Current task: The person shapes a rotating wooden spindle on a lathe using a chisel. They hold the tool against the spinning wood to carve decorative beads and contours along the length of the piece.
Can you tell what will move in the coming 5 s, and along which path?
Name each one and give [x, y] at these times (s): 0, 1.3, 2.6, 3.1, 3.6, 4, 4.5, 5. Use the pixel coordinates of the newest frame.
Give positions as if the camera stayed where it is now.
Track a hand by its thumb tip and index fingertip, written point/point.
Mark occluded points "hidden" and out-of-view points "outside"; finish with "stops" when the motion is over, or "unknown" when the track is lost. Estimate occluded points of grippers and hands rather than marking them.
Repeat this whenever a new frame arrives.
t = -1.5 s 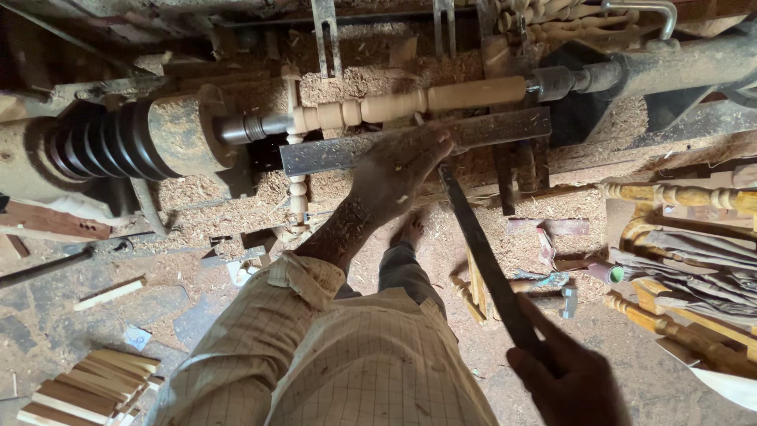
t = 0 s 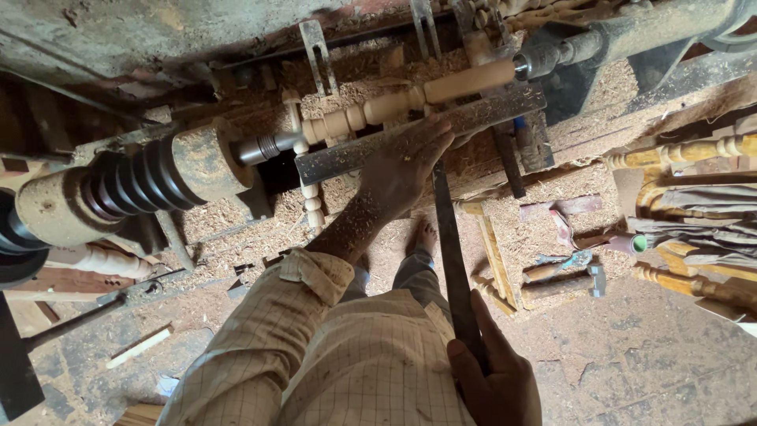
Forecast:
long dark metal turning chisel: [451, 251] [541, 208] [526, 206] [525, 209] [540, 207] [549, 214] [521, 234] [564, 205]
left hand: [429, 147]/[450, 135] [464, 147]/[468, 130] [427, 124]/[444, 112] [445, 133]/[452, 119] [476, 134]/[485, 116] [515, 124]/[511, 114] [506, 137]/[503, 124] [481, 138]/[495, 125]
right hand: [454, 342]/[481, 295] [620, 283]/[607, 245] [598, 282]/[585, 240] [585, 288]/[575, 245] [600, 288]/[597, 248] [582, 308]/[591, 271] [521, 326]/[551, 279] [629, 291]/[621, 240]

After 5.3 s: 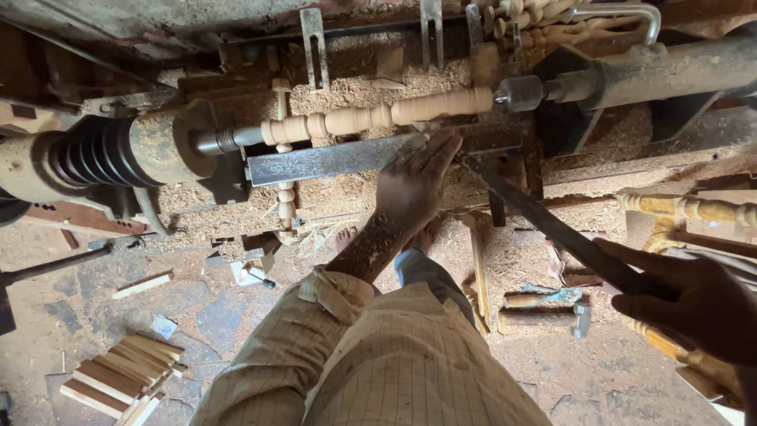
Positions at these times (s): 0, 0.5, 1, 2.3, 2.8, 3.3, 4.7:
long dark metal turning chisel: [551, 225] [468, 269] [435, 270] [469, 269] [514, 268] [590, 222] [457, 259]
left hand: [446, 155]/[458, 141] [443, 172]/[459, 157] [456, 159]/[471, 136] [484, 170]/[488, 151] [483, 180]/[500, 162] [487, 159]/[497, 149] [482, 156]/[505, 147]
right hand: [613, 305]/[606, 252] [479, 384]/[508, 339] [397, 358]/[446, 325] [442, 366]/[485, 329] [519, 390]/[554, 342] [678, 312]/[667, 259] [416, 329]/[466, 303]

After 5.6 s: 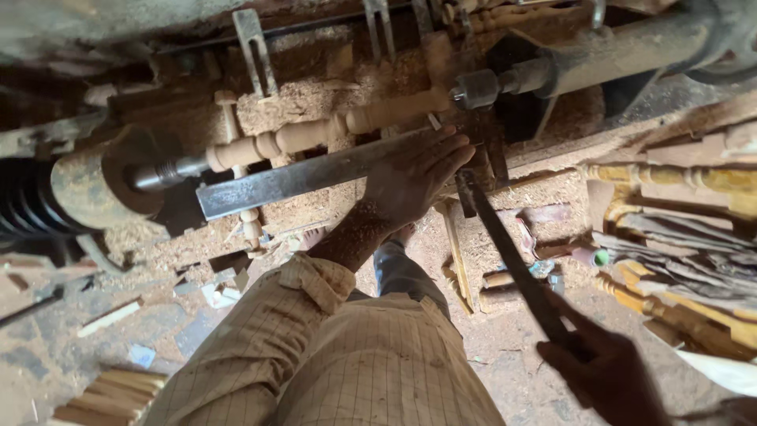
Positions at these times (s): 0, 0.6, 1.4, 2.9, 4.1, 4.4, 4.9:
long dark metal turning chisel: [506, 248] [496, 245] [495, 254] [482, 244] [424, 267] [444, 254] [523, 225]
left hand: [450, 167]/[467, 148] [447, 164]/[463, 149] [455, 164]/[469, 147] [430, 166]/[440, 156] [439, 169]/[442, 143] [449, 167]/[454, 141] [444, 153]/[447, 143]
right hand: [539, 351]/[553, 297] [534, 346]/[551, 304] [516, 360]/[539, 304] [523, 351]/[538, 300] [407, 368]/[449, 326] [430, 362]/[472, 314] [589, 318]/[593, 264]

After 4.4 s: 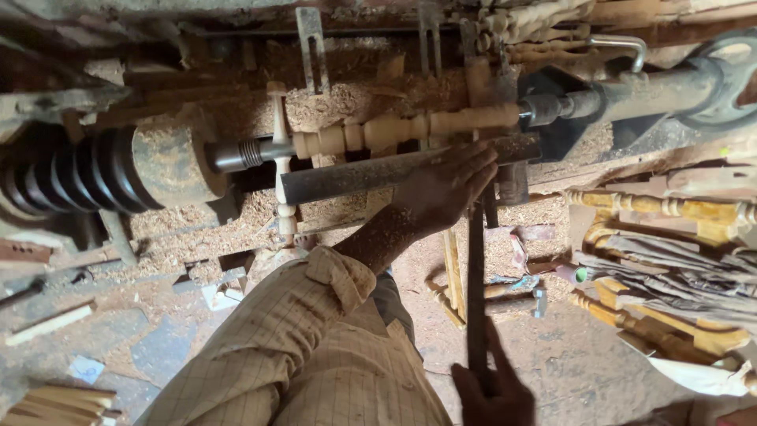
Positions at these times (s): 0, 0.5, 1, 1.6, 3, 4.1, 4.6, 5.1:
long dark metal turning chisel: [475, 260] [543, 238] [495, 263] [469, 257] [489, 265] [552, 228] [532, 228] [475, 261]
left hand: [491, 179]/[493, 156] [485, 166]/[486, 157] [489, 168]/[489, 150] [498, 172]/[499, 148] [490, 177]/[497, 156] [488, 169]/[503, 153] [476, 186]/[481, 157] [478, 178]/[489, 162]
right hand: [455, 366]/[493, 320] [592, 326]/[592, 278] [495, 370]/[519, 325] [438, 342]/[478, 311] [478, 366]/[503, 326] [599, 311]/[599, 263] [578, 299]/[574, 269] [460, 363]/[489, 324]

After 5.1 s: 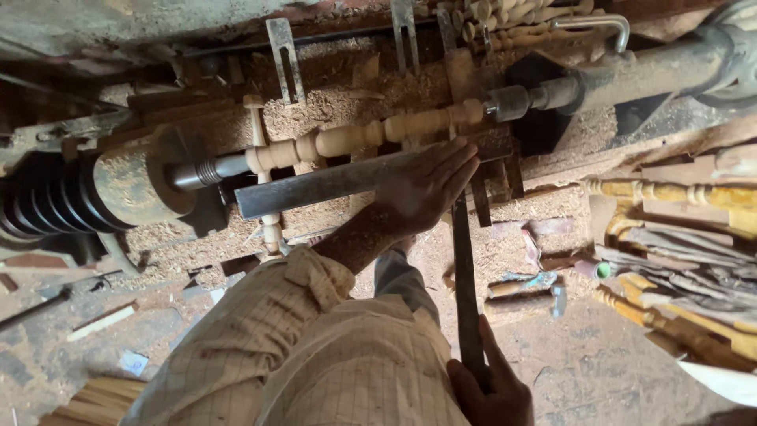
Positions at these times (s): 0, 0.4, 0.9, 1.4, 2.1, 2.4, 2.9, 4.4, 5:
long dark metal turning chisel: [464, 263] [489, 265] [540, 234] [547, 237] [466, 264] [487, 267] [529, 227] [519, 246] [537, 203]
left hand: [461, 177]/[471, 159] [478, 185]/[482, 170] [464, 163]/[468, 153] [474, 156]/[479, 143] [476, 168]/[477, 156] [458, 172]/[464, 158] [434, 168]/[452, 151] [473, 169]/[475, 164] [434, 160]/[453, 140]
right hand: [453, 366]/[486, 326] [488, 365]/[518, 314] [590, 314]/[586, 255] [588, 312]/[590, 260] [446, 352]/[487, 308] [488, 364]/[517, 312] [588, 306]/[581, 255] [568, 358]/[575, 298] [608, 263]/[589, 215]

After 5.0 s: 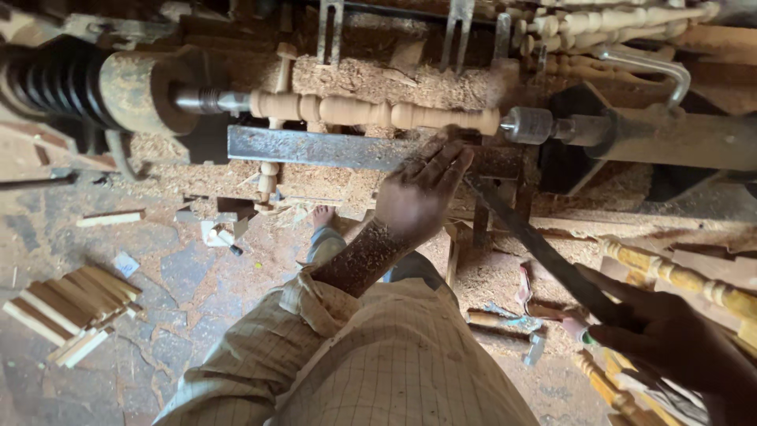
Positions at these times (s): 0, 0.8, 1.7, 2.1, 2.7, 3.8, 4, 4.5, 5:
long dark metal turning chisel: [535, 244] [496, 259] [460, 284] [470, 289] [563, 263] [541, 253] [519, 266] [437, 278] [464, 286]
left hand: [443, 165]/[468, 151] [428, 180]/[454, 160] [497, 193]/[516, 175] [493, 194]/[513, 179] [495, 167]/[515, 155] [488, 152]/[493, 144] [496, 167]/[506, 163] [443, 180]/[459, 171] [424, 172]/[439, 161]
right hand: [588, 330]/[589, 276] [530, 362]/[545, 304] [406, 368]/[462, 342] [424, 372]/[475, 342] [605, 362]/[618, 310] [575, 345]/[586, 296] [529, 368]/[558, 321] [406, 374]/[454, 333] [469, 382]/[498, 331]

